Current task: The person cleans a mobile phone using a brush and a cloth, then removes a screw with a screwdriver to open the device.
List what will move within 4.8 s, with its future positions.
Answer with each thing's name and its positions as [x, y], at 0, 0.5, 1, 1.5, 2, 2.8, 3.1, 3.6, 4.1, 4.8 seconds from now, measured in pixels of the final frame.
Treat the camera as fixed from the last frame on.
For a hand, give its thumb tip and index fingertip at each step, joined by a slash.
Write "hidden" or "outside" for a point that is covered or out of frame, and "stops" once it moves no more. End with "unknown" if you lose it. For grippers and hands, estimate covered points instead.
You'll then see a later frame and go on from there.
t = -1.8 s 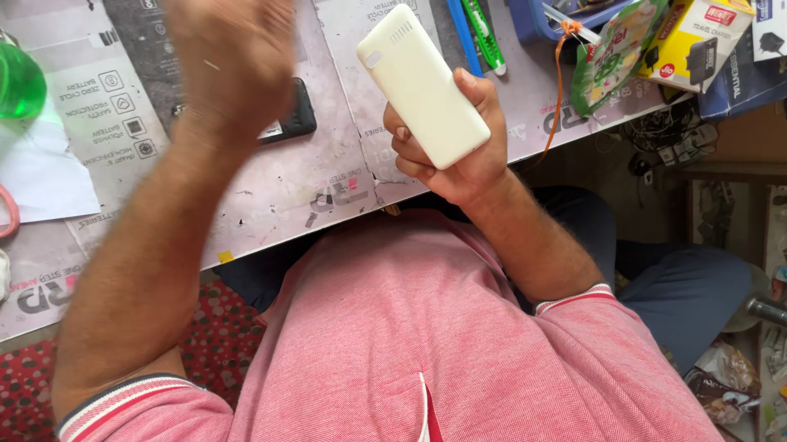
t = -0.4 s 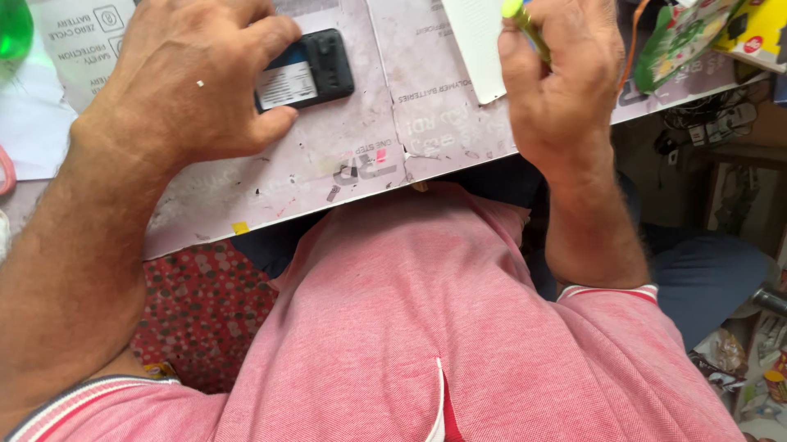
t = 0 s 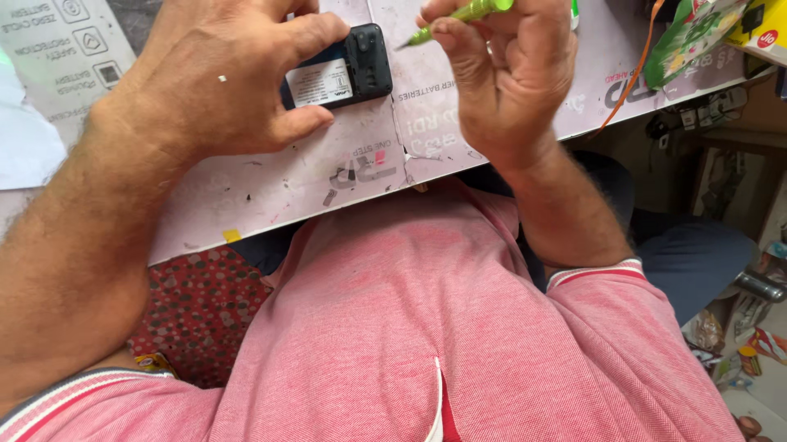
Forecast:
green screwdriver: [461, 16] [443, 7] [441, 7] [445, 4] [441, 10] [440, 20] [453, 10] [469, 10] [465, 16] [449, 18]
black mobile phone: [327, 71] [327, 79] [328, 82] [327, 84] [327, 83] [329, 86] [330, 87] [331, 86] [332, 93] [336, 82]
left hand: [323, 115]/[339, 31] [319, 126]/[337, 50] [319, 129]/[336, 53] [319, 133]/[335, 55] [320, 132]/[337, 56] [317, 130]/[338, 58] [319, 133]/[338, 57] [329, 128]/[333, 53] [327, 58]/[308, 56] [342, 136]/[352, 57]
right hand: [440, 30]/[460, 9] [424, 6]/[429, 3] [421, 6]/[426, 3] [429, 5]/outside [421, 9]/[427, 2] [435, 25]/outside [448, 21]/outside [469, 17]/outside [464, 28]/outside [437, 26]/outside

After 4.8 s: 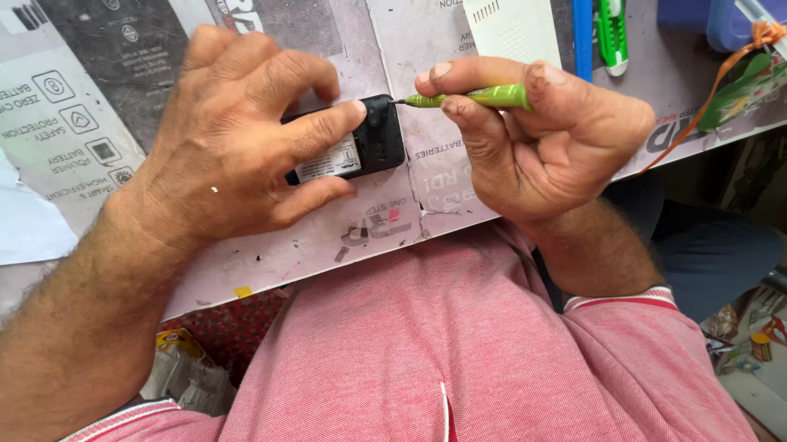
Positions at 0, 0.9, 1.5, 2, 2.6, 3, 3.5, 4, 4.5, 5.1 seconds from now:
right hand: [458, 102]/[505, 46] [454, 109]/[477, 95] [470, 96]/[551, 46] [459, 107]/[506, 77] [460, 110]/[550, 95] [455, 101]/[480, 98] [459, 95]/[497, 75] [459, 98]/[498, 67] [458, 99]/[502, 79] [455, 102]/[497, 90]

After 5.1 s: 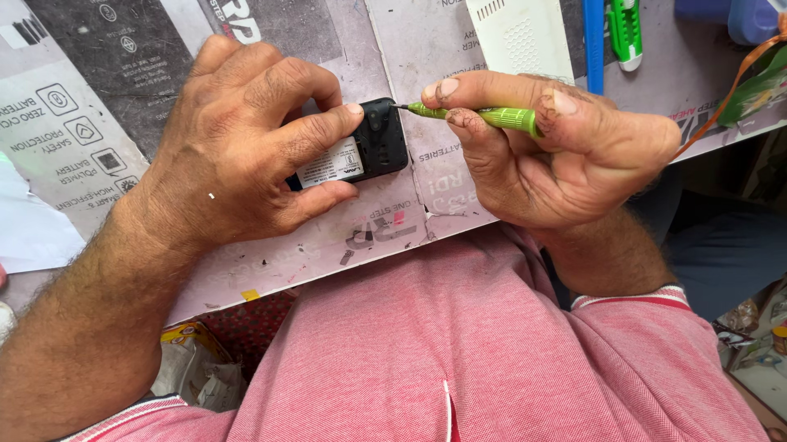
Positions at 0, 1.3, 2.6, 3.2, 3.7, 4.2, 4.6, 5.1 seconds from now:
green screwdriver: [475, 115] [388, 122] [406, 124] [402, 122] [407, 127] [408, 125] [408, 124] [415, 126]
left hand: [345, 199]/[354, 120] [334, 193]/[346, 117] stops
right hand: [460, 109]/[506, 97] [408, 135]/[413, 114] [393, 160]/[442, 131] [403, 133]/[441, 115] [400, 148]/[451, 122] [408, 140]/[456, 112] [400, 140]/[457, 114] [414, 125]/[454, 99]

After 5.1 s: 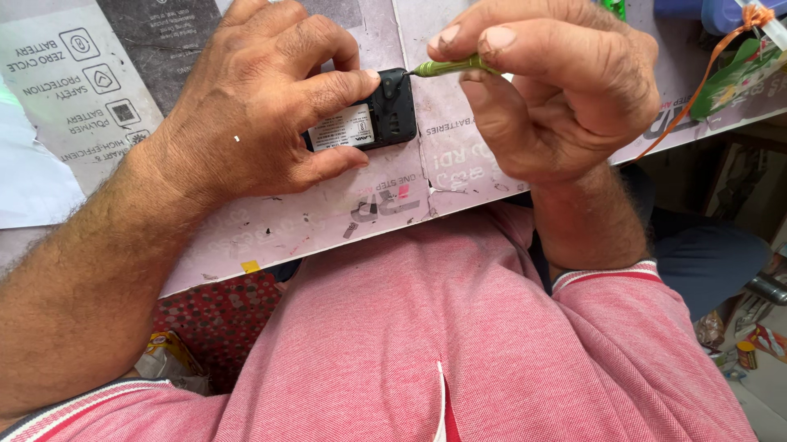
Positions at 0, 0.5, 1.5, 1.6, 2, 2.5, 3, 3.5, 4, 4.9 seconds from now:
green screwdriver: [455, 66] [441, 73] [441, 72] [441, 69] [445, 74] [447, 70] [455, 49] [488, 95] [441, 96] [418, 88]
right hand: [452, 69]/[494, 37] [452, 87]/[482, 66] [440, 86]/[477, 58] [443, 79]/[476, 50] [441, 98]/[482, 63] [440, 92]/[480, 50] [468, 52]/[501, 28] [435, 65]/[439, 41] [423, 66]/[401, 55] [399, 87]/[356, 45]

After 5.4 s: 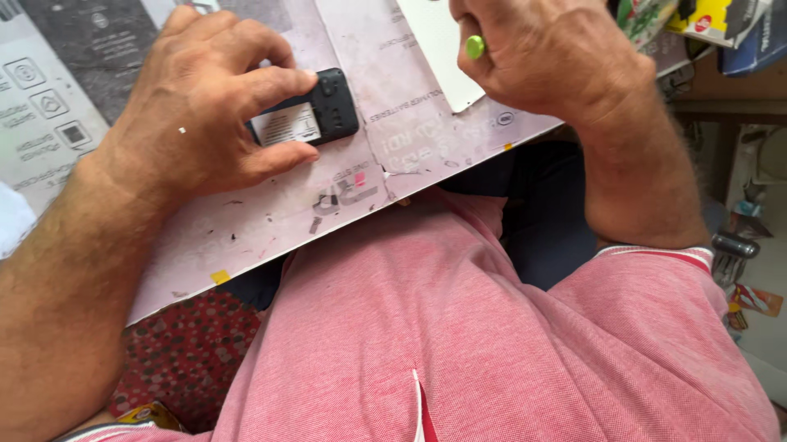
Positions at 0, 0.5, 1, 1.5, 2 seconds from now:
green screwdriver: [475, 47] [498, 31] [507, 19] [518, 6] [442, 96]
right hand: [467, 23]/[473, 11] [458, 24]/[473, 19] outside/[528, 4] [480, 6]/[493, 14] [439, 111]/[482, 64]

